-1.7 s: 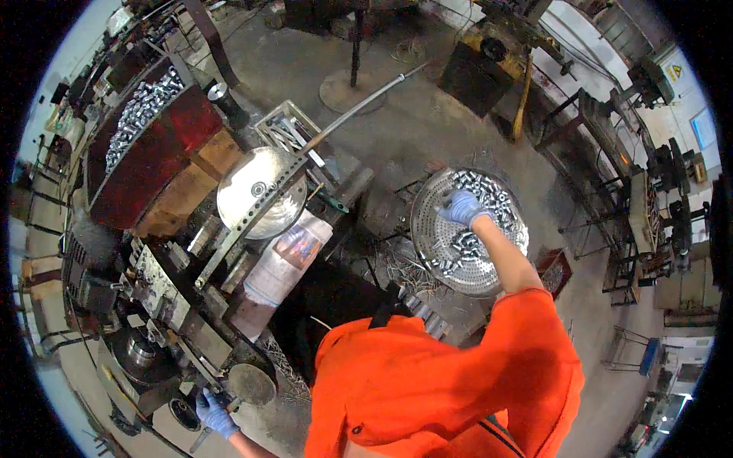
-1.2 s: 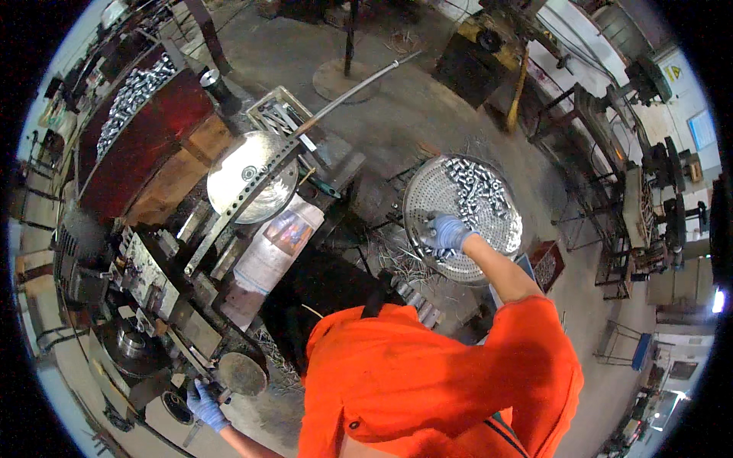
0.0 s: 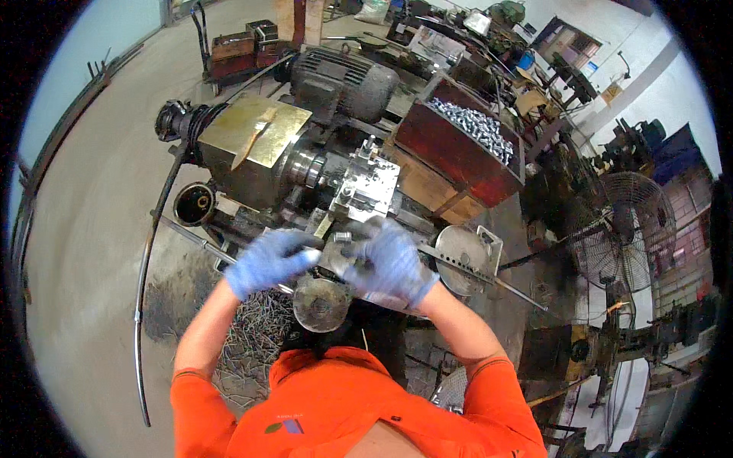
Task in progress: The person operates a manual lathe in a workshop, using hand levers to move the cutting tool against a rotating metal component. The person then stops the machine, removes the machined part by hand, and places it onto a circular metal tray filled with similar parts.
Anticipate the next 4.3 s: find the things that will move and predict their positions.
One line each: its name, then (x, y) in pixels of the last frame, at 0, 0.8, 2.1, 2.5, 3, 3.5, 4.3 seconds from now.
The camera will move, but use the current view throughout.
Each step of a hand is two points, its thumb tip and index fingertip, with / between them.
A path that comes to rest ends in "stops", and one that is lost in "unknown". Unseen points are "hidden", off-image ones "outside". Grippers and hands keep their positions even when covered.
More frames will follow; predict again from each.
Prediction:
long dark pipe lever: (144, 269) (141, 280) (128, 246) stops
steel feed lever on large disc: (518, 293) (518, 293) (518, 293) (517, 296) (495, 339) (489, 352) (484, 354)
small silver metal fitting: (342, 237) (322, 179) stops
left hand: (314, 254)/(315, 244) (147, 300)/(138, 298) (216, 254)/(212, 254) (189, 240)/(184, 238) (222, 219)/(215, 219) (221, 217)/(211, 218) (218, 216)/(211, 214)
right hand: (341, 263)/(345, 250) (310, 195)/(332, 183) (484, 273)/(491, 274) (513, 301)/(524, 298) (503, 359)/(509, 365) (498, 398)/(503, 402) (491, 398)/(501, 400)

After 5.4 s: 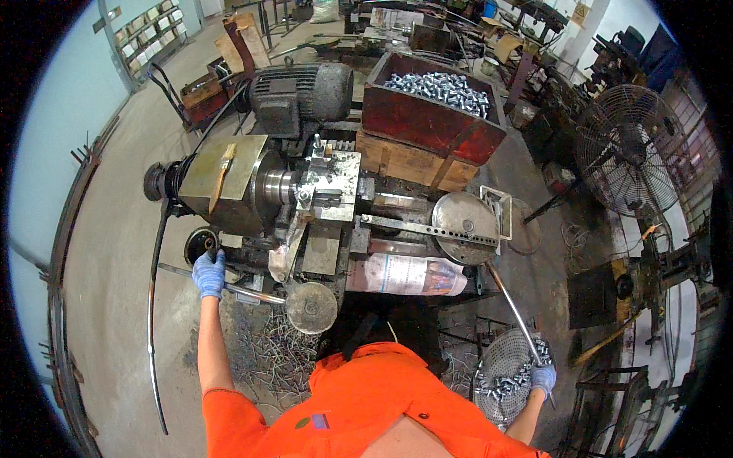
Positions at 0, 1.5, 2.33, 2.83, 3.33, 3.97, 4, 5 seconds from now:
long dark pipe lever: (151, 298) (151, 298) (151, 298) (151, 298) (151, 298) (151, 298) (151, 298) (169, 294)
steel feed lever on large disc: (521, 323) (518, 329) (514, 327) (535, 252) (544, 246) stops
left hand: (221, 251)/(215, 254) (221, 251)/(216, 250) (220, 253)/(213, 254) (227, 253)/(221, 257) (235, 290)/(229, 290) (248, 298)/(243, 298) (248, 298)/(243, 298) (180, 319)/(174, 323)
right hand: (536, 364)/(544, 369) (529, 372)/(538, 375) (513, 343)/(527, 341) (541, 251)/(555, 247) (502, 302)/(514, 301) (495, 273)/(504, 273) (493, 263)/(501, 263) (280, 206)/(301, 195)

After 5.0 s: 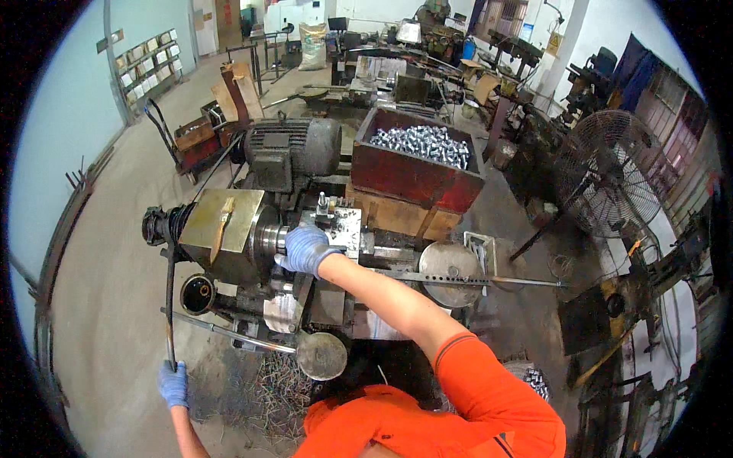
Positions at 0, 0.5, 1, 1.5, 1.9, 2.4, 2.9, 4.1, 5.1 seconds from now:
long dark pipe lever: (170, 338) (169, 332) (172, 308) (178, 289) (178, 289) (178, 289) (169, 338) (154, 352) (143, 352)
small silver metal fitting: (287, 242) (390, 176) hidden hidden hidden hidden hidden hidden hidden
small silver metal fitting: hidden hidden hidden hidden hidden (497, 369) (474, 318) (275, 234) (295, 244)
left hand: (178, 362)/(172, 366) (179, 347)/(176, 349) (170, 345)/(172, 350) (184, 334)/(184, 345) (182, 335)/(182, 347) (174, 339)/(175, 351) (175, 348)/(175, 348) (178, 376)/(172, 378) (240, 336)/(235, 336)
right hand: (279, 259)/(298, 249) (376, 182)/(392, 181) (442, 287)/(447, 280) (515, 387)/(524, 390) (506, 380)/(516, 381) (497, 367)/(505, 374) (472, 324)/(475, 323) (272, 234)/(291, 234) (455, 266)/(461, 265)

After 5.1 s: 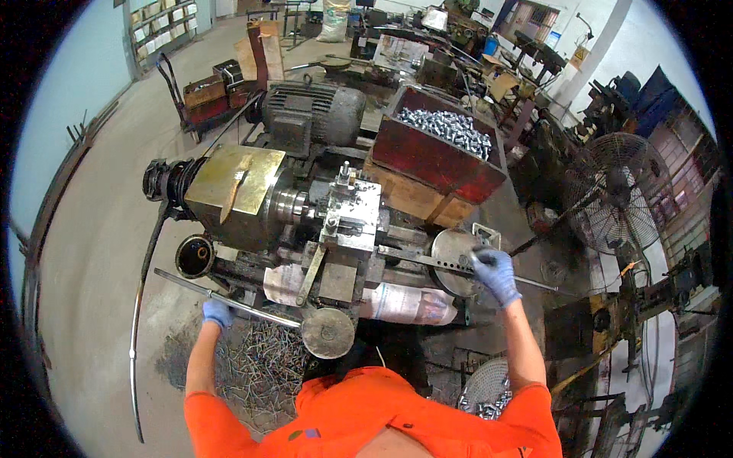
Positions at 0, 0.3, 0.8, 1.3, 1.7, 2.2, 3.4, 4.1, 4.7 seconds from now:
wooden-handled brush: (235, 187) (235, 187) (235, 187) (301, 224) (296, 241) (245, 190) stops
steel feed lever on large disc: (533, 283) (534, 287) (533, 296) (532, 314) (529, 314) (514, 333) (510, 346) (509, 349) (506, 356)
left hand: (234, 301)/(229, 301) (215, 303)/(210, 299) (202, 229)/(184, 211) (296, 234)/(290, 221) (298, 249)/(294, 242) (237, 209)/(228, 191) (202, 274)/(208, 296) stops
right hand: (471, 257)/(475, 258) (517, 271)/(525, 271) (522, 296)/(528, 292) (523, 314)/(529, 311) (521, 314)/(528, 312) (518, 347)/(524, 346) (521, 394)/(530, 395) (519, 396)/(529, 397) (516, 395)/(523, 396)

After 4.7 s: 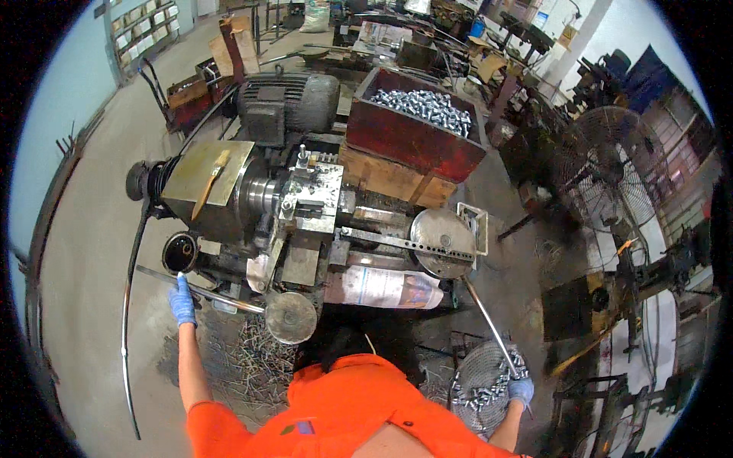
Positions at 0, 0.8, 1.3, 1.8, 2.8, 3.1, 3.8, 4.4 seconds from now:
steel feed lever on large disc: (498, 338) (495, 344) (494, 343) (492, 344) (517, 253) stops
left hand: (180, 272)/(188, 291) (180, 271)/(189, 289) (179, 272)/(189, 289) (179, 271)/(189, 286) (176, 286)/(190, 296) (214, 300)/(208, 301) (229, 302)/(225, 301) (226, 309)/(219, 311)
right hand: (511, 378)/(519, 379) (510, 386)/(515, 387) (507, 383)/(515, 387) (506, 388)/(512, 389) (500, 259)/(517, 246) (482, 298)/(490, 296) (336, 262)/(344, 261) (320, 246)/(327, 244)

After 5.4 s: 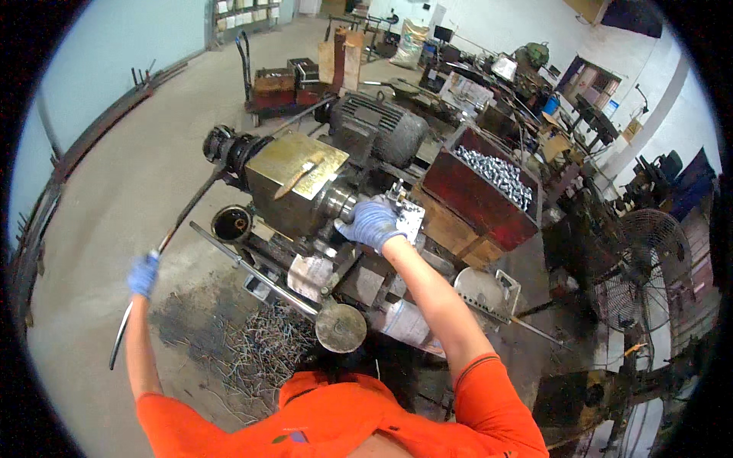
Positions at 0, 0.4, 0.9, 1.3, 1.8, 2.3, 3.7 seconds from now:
wooden-handled brush: (299, 176) (299, 176) (299, 176) (298, 178) (352, 220) (321, 199) (279, 170)
long dark pipe lever: (156, 252) (183, 279) (189, 264) (182, 277) (182, 277) (182, 277) (215, 228)
small silver metal fitting: (354, 211) (353, 213) (467, 142) hidden hidden hidden hidden
left hand: (159, 256)/(151, 256) (190, 292)/(176, 288) (199, 268)/(184, 251) (286, 193)/(277, 168) (348, 230)/(348, 220) (316, 211)/(314, 200) (235, 223)/(232, 220)
right hand: (340, 224)/(360, 217) (338, 222)/(359, 217) (436, 176)/(451, 157) (410, 289)/(419, 268) (441, 333)/(444, 325) (445, 339)/(448, 331) (485, 425)/(507, 414)

